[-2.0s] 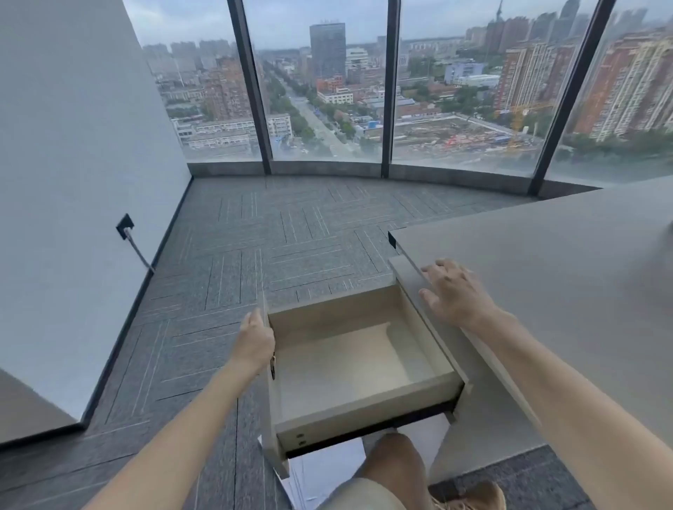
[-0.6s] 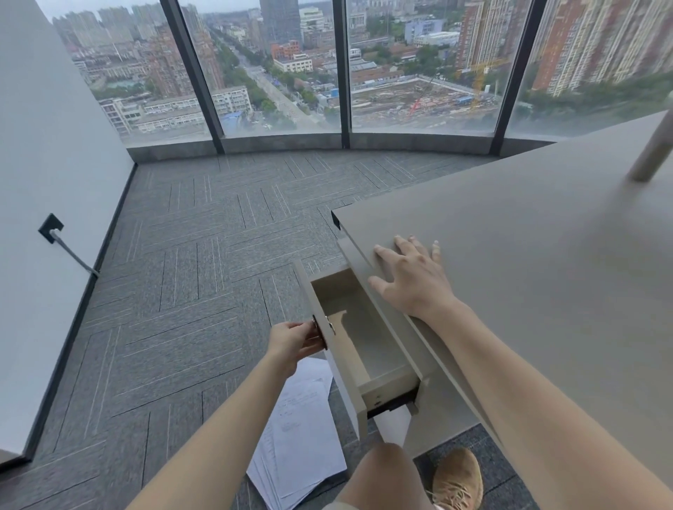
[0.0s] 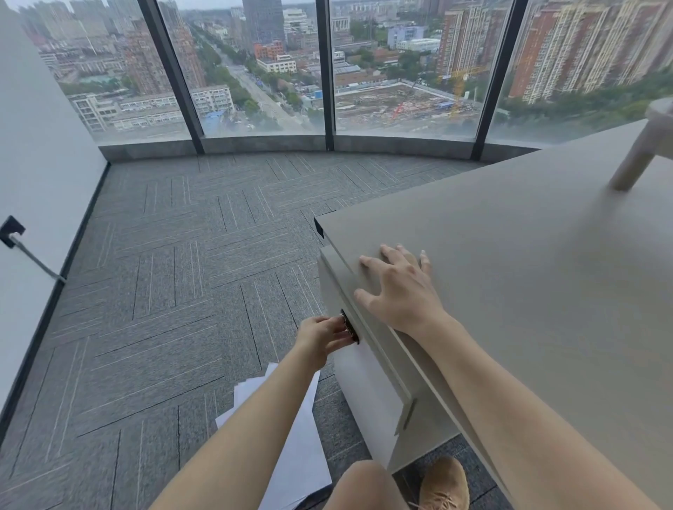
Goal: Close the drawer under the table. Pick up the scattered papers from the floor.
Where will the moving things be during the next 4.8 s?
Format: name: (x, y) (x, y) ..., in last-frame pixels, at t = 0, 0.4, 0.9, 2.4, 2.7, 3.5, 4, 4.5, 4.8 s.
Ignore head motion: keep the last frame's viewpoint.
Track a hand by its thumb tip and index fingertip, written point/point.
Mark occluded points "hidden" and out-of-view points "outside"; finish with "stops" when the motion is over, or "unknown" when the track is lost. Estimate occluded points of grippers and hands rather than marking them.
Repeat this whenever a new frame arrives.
beige desk drawer: (366, 347) (368, 345) (347, 339) stops
stack of white printed papers: (292, 447) (292, 447) (292, 447) (292, 447) (292, 447) (292, 447) (292, 447) (274, 440) (271, 441)
left hand: (349, 321)/(346, 325) (353, 318)/(352, 320) (350, 315)/(351, 324) (184, 333)/(189, 334) (140, 365)/(140, 362) (204, 407)/(200, 412) (219, 458)/(216, 461) (227, 458)/(227, 450) (227, 462)/(210, 469)
right hand: (355, 288)/(360, 256) (357, 289)/(363, 263) (358, 287)/(362, 261) (238, 358)/(259, 323) (190, 380)/(213, 333) (248, 383)/(259, 372) (285, 416)/(296, 408) (285, 433)/(296, 410) (291, 421)/(301, 408)

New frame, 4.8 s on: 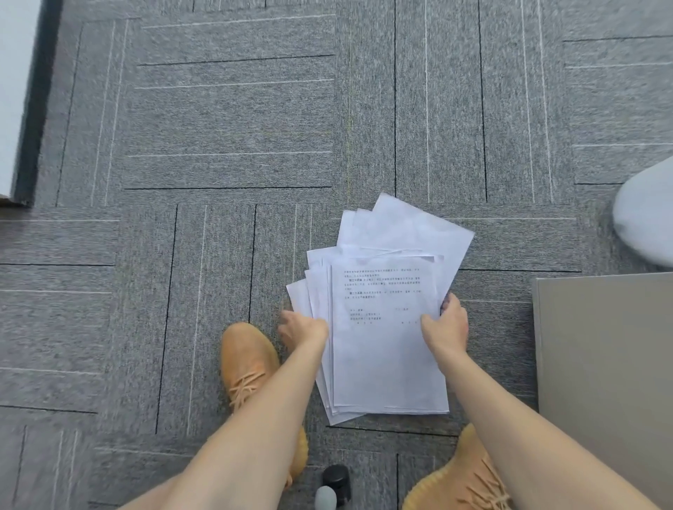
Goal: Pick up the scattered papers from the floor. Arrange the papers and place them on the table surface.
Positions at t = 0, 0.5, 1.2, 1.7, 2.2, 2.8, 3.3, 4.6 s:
stack of white printed papers: (379, 315) (385, 314) (376, 315) (376, 315) (374, 315) (515, 155) hidden hidden
left hand: (315, 327)/(290, 318) (329, 309)/(322, 292) (334, 316)/(313, 303) (341, 310)/(335, 301) (340, 308)/(339, 284) (263, 138)/outside unknown
right hand: (426, 317)/(445, 299) (436, 320)/(435, 318) (415, 321)/(425, 315) (418, 322)/(426, 312) (406, 305)/(416, 308) outside unknown

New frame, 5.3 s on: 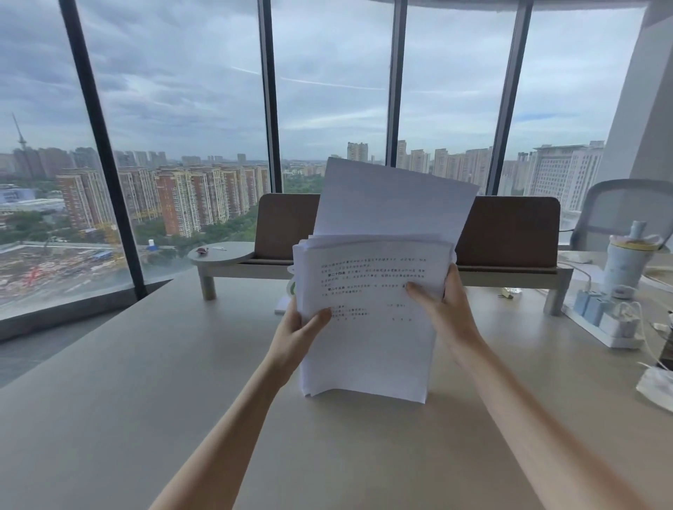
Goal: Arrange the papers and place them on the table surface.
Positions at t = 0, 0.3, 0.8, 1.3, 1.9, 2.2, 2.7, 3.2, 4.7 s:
stack of white printed papers: (373, 294) (370, 304) (368, 310) (371, 306) (372, 310) (368, 307) (345, 300) (279, 320) (184, 332)
left hand: (330, 312)/(323, 289) (326, 328)/(331, 317) (334, 318)/(332, 310) (344, 311)/(339, 301) (349, 330)/(346, 329) (344, 339)/(343, 342) (323, 335)/(325, 338) (249, 332)/(253, 337) (136, 333)/(141, 331)
right hand: (407, 286)/(421, 264) (407, 267)/(429, 231) (406, 259)/(434, 224) (402, 296)/(404, 285) (406, 322)/(408, 310) (399, 340)/(402, 323) (383, 344)/(393, 331) (334, 338)/(320, 336) (225, 339)/(224, 342)

